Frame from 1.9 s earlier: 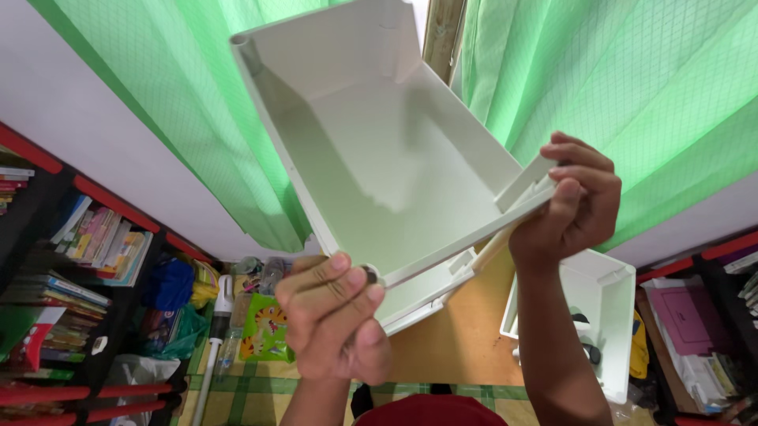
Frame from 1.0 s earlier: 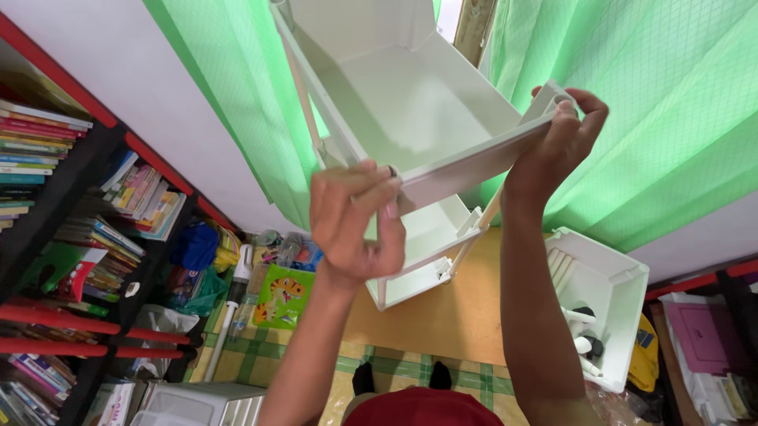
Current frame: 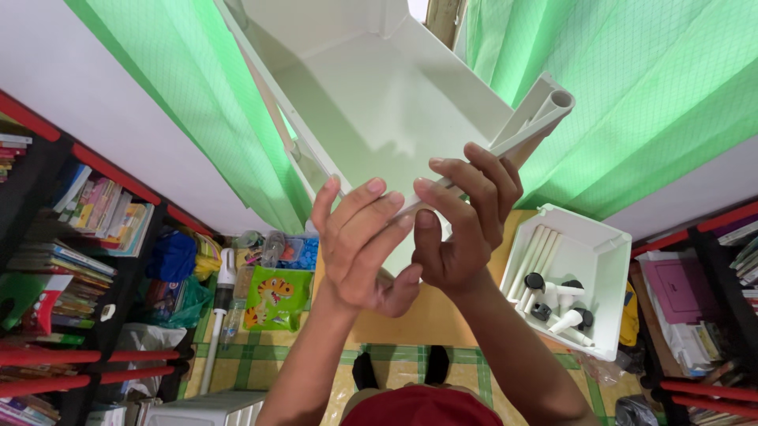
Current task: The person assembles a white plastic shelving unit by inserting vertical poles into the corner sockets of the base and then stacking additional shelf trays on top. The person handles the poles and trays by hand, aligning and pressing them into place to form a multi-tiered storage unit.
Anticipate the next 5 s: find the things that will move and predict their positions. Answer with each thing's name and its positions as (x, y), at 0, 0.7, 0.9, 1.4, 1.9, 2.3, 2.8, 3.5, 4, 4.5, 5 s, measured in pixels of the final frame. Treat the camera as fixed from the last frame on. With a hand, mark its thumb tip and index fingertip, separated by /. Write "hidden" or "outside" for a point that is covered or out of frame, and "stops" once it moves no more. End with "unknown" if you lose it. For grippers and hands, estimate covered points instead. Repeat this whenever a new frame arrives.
white three-tier plastic shelving unit: (397, 148) (389, 140) (391, 131) (364, 143) (382, 152) (389, 154) (384, 152) (393, 156) (399, 155) (404, 156) (397, 153)
left hand: (416, 262)/(405, 216) (302, 155)/(327, 137) (308, 148)/(329, 139) (367, 122)/(374, 130) (259, 147)/(217, 91) (256, 158)/(226, 108) (258, 173)/(229, 123) (273, 184)/(241, 137) (274, 172)/(228, 150) (269, 175)/(255, 163) (268, 172)/(257, 156)
right hand: (431, 208)/(430, 185) (589, 123)/(561, 121) (592, 124)/(565, 122) (526, 112)/(512, 100) (541, 103)/(546, 118) (574, 71)/(559, 99) (583, 90)/(565, 115) (602, 109)/(581, 138) (614, 106)/(585, 141) (618, 113)/(585, 146) (403, 159)/(415, 131)

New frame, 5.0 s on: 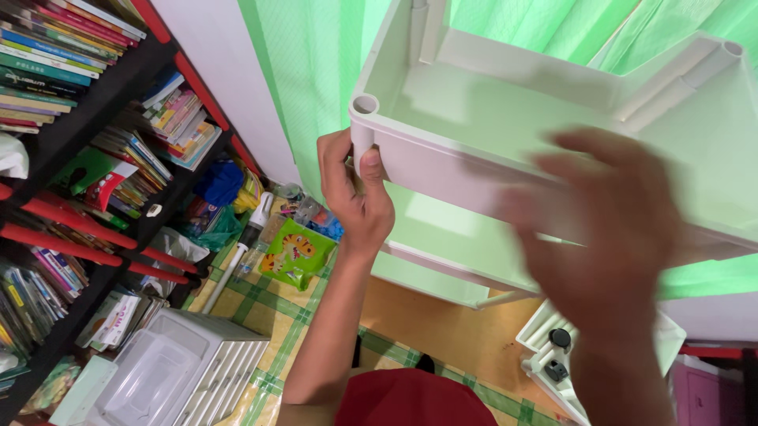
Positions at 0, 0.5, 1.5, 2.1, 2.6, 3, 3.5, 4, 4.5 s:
white three-tier plastic shelving unit: (503, 178) (489, 174) (476, 153) (528, 138) (538, 160) (557, 147) (540, 136) (522, 145) (503, 142)
left hand: (369, 152)/(362, 132) (367, 137)/(361, 119) (353, 157)/(362, 125) (365, 152)/(375, 127) (360, 150)/(368, 132) (345, 172)/(363, 162) (369, 184)/(375, 158) (378, 202)/(384, 178) (465, 251)/(465, 225)
right hand: (519, 190)/(549, 168) (391, 119)/(373, 84) (359, 152)/(373, 124) (397, 170)/(403, 147) (744, 246)/(716, 252) (757, 274)/(753, 277) (743, 180)/(731, 198) (741, 155)/(726, 172) (739, 77)/(713, 81)

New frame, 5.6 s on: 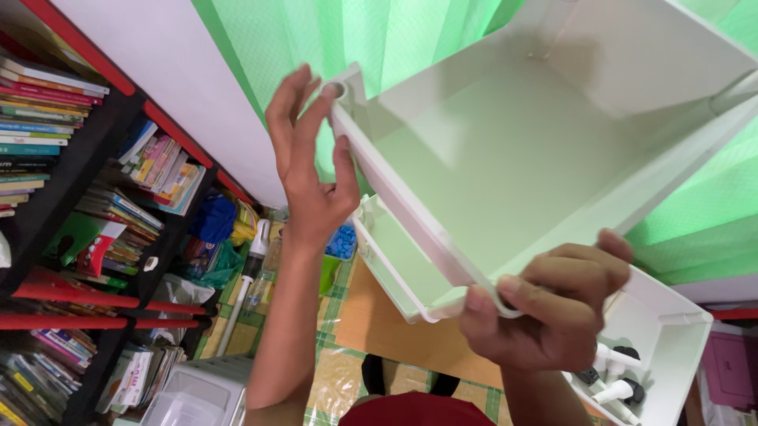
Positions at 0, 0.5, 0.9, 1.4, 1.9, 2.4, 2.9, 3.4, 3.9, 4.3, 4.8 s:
white three-tier plastic shelving unit: (486, 178) (480, 196) (500, 195) (534, 140) (541, 130) (512, 204) (549, 221) (582, 282) (602, 326) (554, 264) (474, 206)
left hand: (334, 140)/(329, 92) (347, 149)/(327, 101) (388, 211)/(399, 178) (400, 218)/(404, 208) (406, 222)/(411, 211) (379, 357)/(369, 341) (403, 287)/(391, 278) (427, 315)/(416, 316) (498, 263)/(479, 270) (419, 302)/(409, 306) (363, 193)/(370, 206)
right hand: (475, 283)/(515, 285) (502, 301)/(546, 295) (713, 241)/(705, 248) (706, 245)/(700, 270) (714, 253)/(709, 273) (631, 394)/(636, 405) (621, 414)/outside (654, 423)/outside outside outside (688, 231)/(694, 293)

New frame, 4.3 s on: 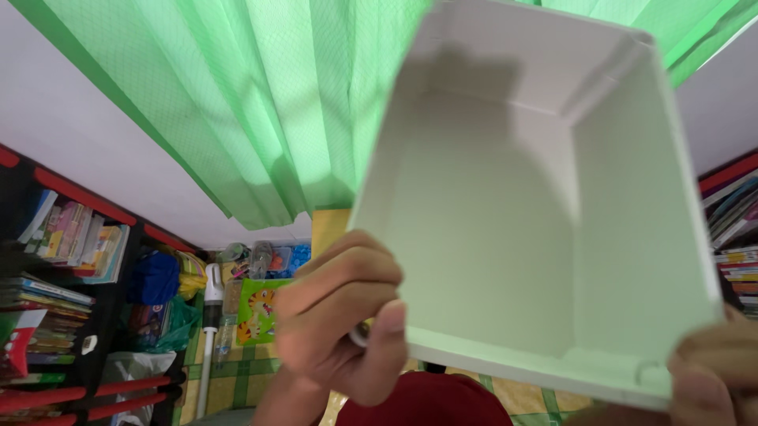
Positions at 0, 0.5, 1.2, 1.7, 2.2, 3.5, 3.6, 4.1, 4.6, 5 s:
white three-tier plastic shelving unit: (509, 225) (426, 192) (437, 140) (427, 142) (434, 154) (442, 99) (446, 108) (469, 113) (465, 93) (469, 106)
left hand: (401, 295)/(392, 302) (319, 207)/(329, 218) (330, 187)/(344, 190) (325, 190)/(342, 199) (322, 216)/(354, 144) (387, 281)/(382, 238) (403, 281)/(394, 237) (400, 263)/(390, 232) (394, 247)/(385, 220) (395, 220)/(385, 197)
right hand: (717, 313)/(735, 357) (606, 166)/(625, 217) (601, 170)/(629, 159) (601, 179)/(614, 173) (583, 174)/(582, 165) (395, 248)/(405, 238) (490, 249)/(496, 231) (629, 168)/(616, 175) (623, 137)/(613, 149) (620, 126)/(615, 139)

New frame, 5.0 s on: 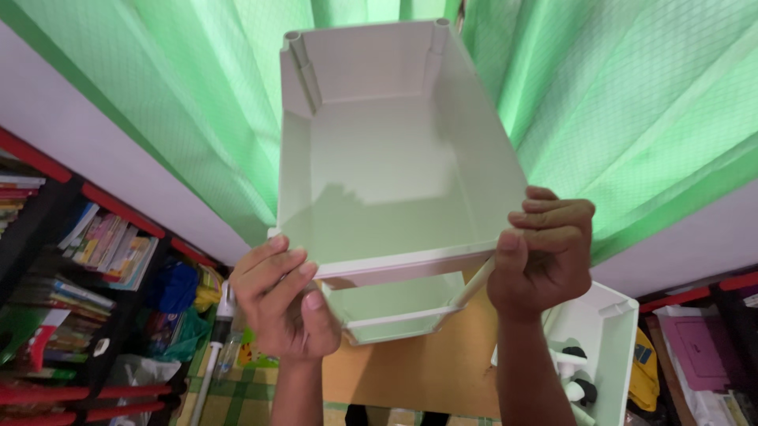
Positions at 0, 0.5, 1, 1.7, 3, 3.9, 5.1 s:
white three-tier plastic shelving unit: (385, 201) (365, 197) (371, 193) (408, 210) (406, 221) (407, 244) (417, 250)
left hand: (312, 291)/(310, 269) (323, 285)/(322, 267) (325, 246)/(315, 258) (319, 232)/(312, 251) (324, 223)/(322, 245) (328, 205)/(316, 243) (311, 213)/(311, 246)
right hand: (511, 232)/(520, 238) (512, 222)/(521, 237) (509, 211)/(515, 229) (505, 198)/(522, 215) (502, 200)/(511, 219) (507, 188)/(518, 212) (510, 186)/(520, 213)

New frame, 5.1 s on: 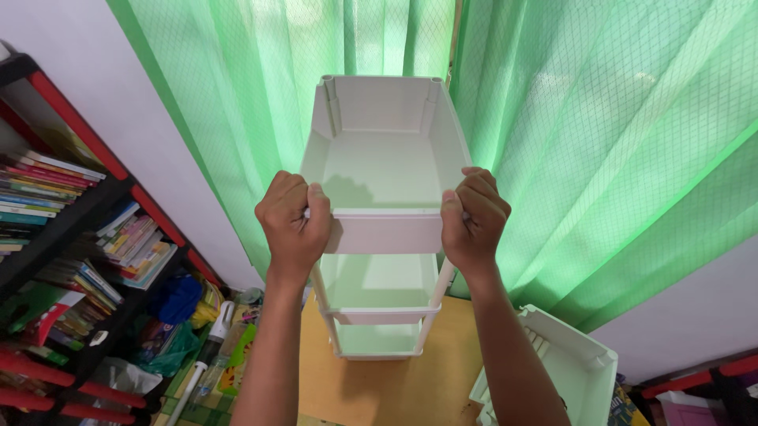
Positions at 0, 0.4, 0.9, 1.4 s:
white three-tier plastic shelving unit: (381, 225) (382, 234) (382, 231) (352, 252)
left hand: (313, 186)/(309, 209) (322, 188)/(308, 207) (325, 189)/(328, 209) (276, 144)/(256, 129)
right hand: (453, 190)/(460, 211) (460, 183)/(466, 194) (473, 191)/(444, 167) (421, 169)/(418, 157)

